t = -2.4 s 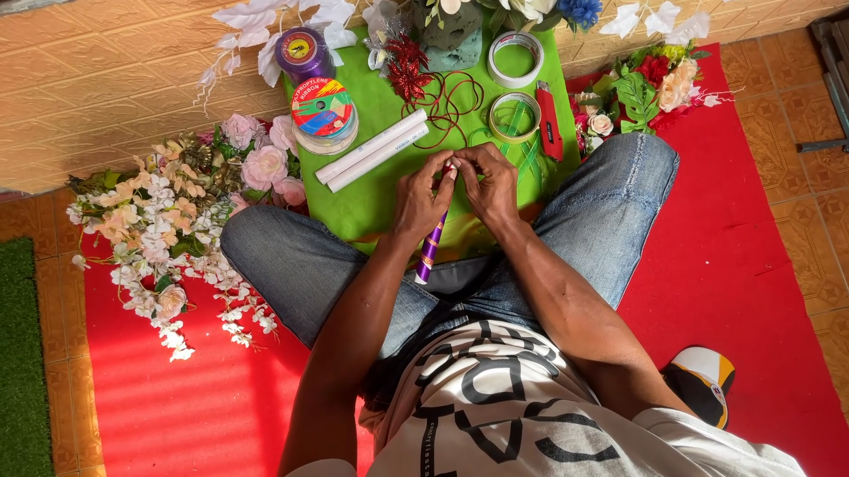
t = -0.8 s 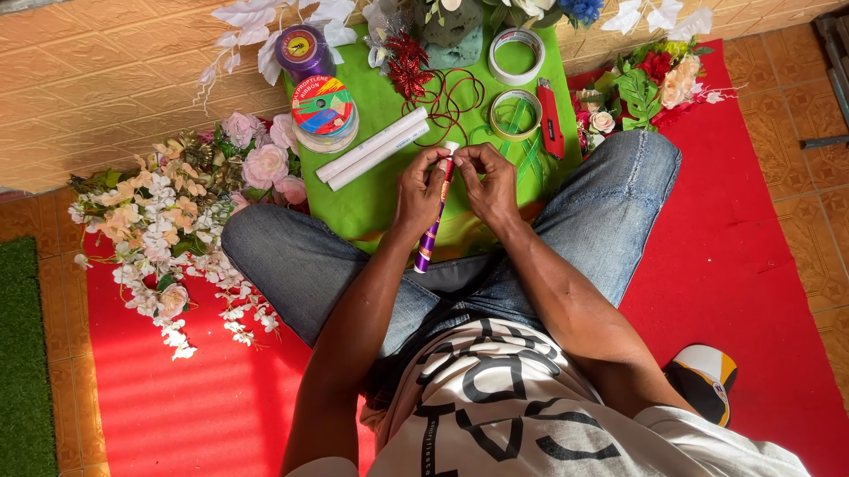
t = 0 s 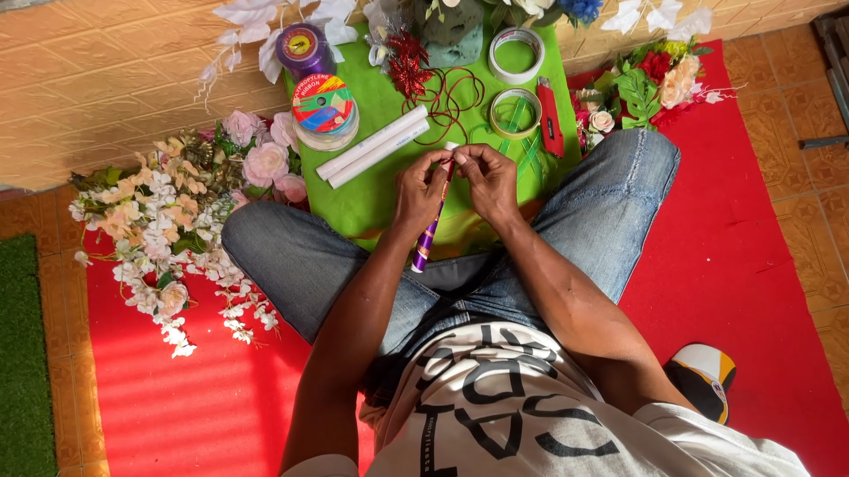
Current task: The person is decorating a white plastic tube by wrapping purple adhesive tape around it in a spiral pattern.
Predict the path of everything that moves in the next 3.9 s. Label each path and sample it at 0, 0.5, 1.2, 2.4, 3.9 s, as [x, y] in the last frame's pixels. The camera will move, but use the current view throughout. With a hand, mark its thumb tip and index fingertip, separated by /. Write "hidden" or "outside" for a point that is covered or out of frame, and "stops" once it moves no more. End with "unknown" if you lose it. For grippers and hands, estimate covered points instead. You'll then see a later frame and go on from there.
white tube wrapped in purple tape: [435, 208] [431, 220] stops
left hand: [441, 166]/[450, 151] [445, 168]/[452, 155] [437, 169]/[441, 166] stops
right hand: [458, 154]/[455, 152] [455, 164]/[453, 149] stops

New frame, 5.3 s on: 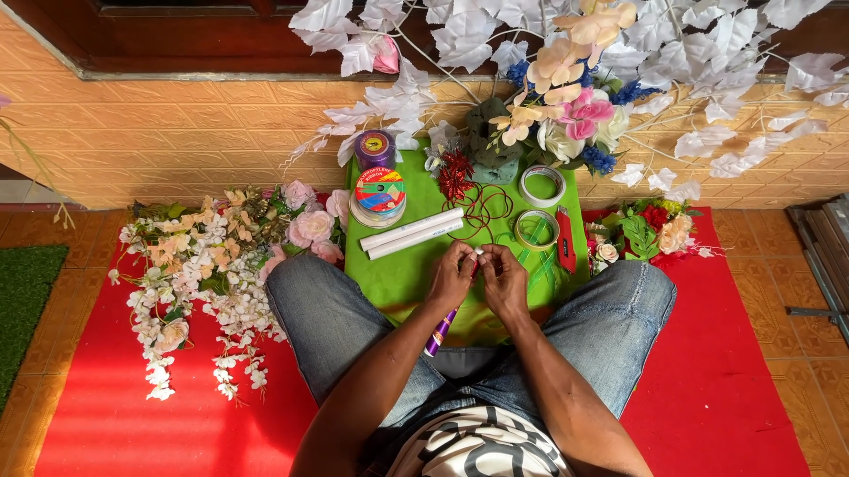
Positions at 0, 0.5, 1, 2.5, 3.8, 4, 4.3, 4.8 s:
white tube wrapped in purple tape: [454, 302] [455, 304] [455, 304] [457, 302] [448, 292] [449, 290] [451, 288] [440, 274]
right hand: [484, 259]/[483, 247] [482, 256]/[479, 254] [485, 254]/[484, 255] [492, 252]/[491, 260] [483, 254]/[486, 263] [486, 253]/[488, 262] [489, 249]/[488, 256] [502, 245]/[497, 241]

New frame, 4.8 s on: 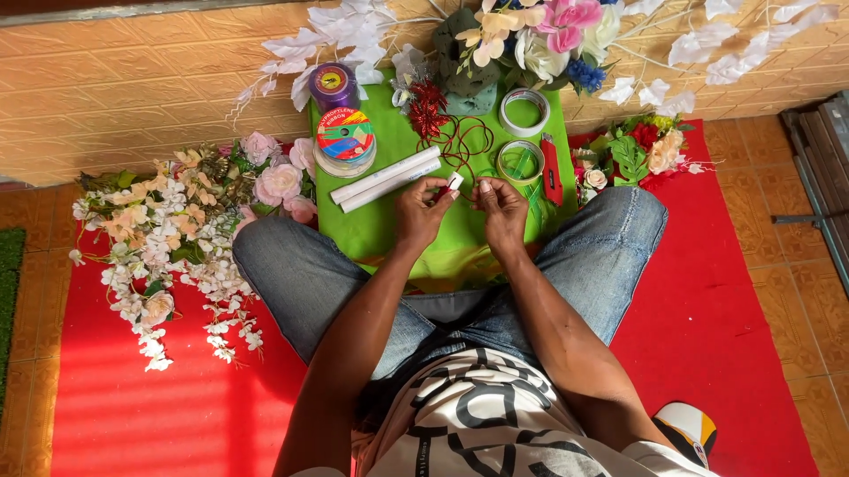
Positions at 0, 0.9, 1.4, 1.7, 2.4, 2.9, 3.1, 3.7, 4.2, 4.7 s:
left hand: [454, 194]/[447, 184] [458, 198]/[452, 187] [463, 199]/[465, 185] [459, 202]/[463, 191] [459, 208]/[461, 199] [464, 210]/[466, 201] [464, 209]/[465, 201] [460, 209]/[461, 200] [460, 208]/[460, 203] [457, 203]/[458, 199]
right hand: [483, 183]/[478, 179] [473, 193]/[471, 187] [476, 193]/[477, 182] [466, 197]/[463, 188] [463, 197]/[468, 201] [468, 196]/[474, 204] [470, 196]/[471, 205] [468, 195]/[467, 205] [465, 194]/[465, 203] [469, 201]/[464, 197]

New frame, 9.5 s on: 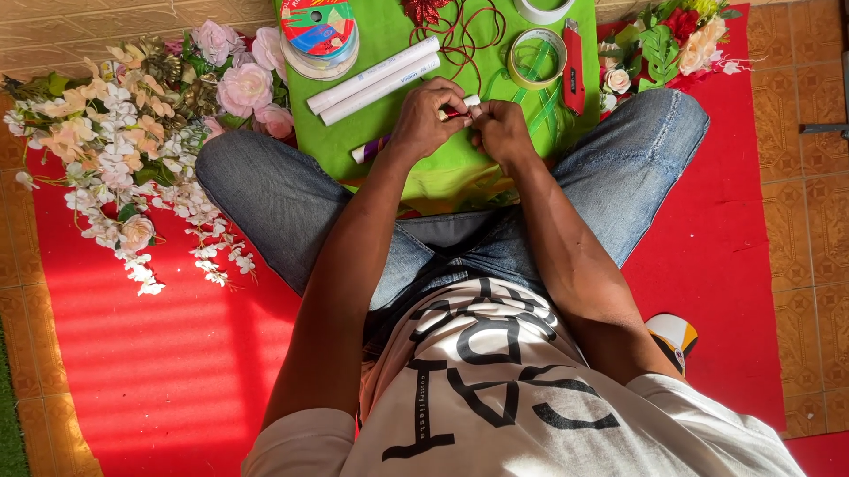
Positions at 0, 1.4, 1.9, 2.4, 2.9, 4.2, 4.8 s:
left hand: [471, 120]/[465, 113] [462, 101]/[458, 102] [464, 96]/[458, 100] [465, 98]/[459, 100] [465, 101]/[462, 101] [463, 109]/[465, 106] [464, 108]/[472, 103]
right hand: [471, 110]/[468, 122] [476, 104]/[472, 113] [464, 112]/[466, 106] [471, 110]/[466, 106] [474, 111]/[469, 108] [478, 113]/[475, 104] [478, 113]/[476, 102]

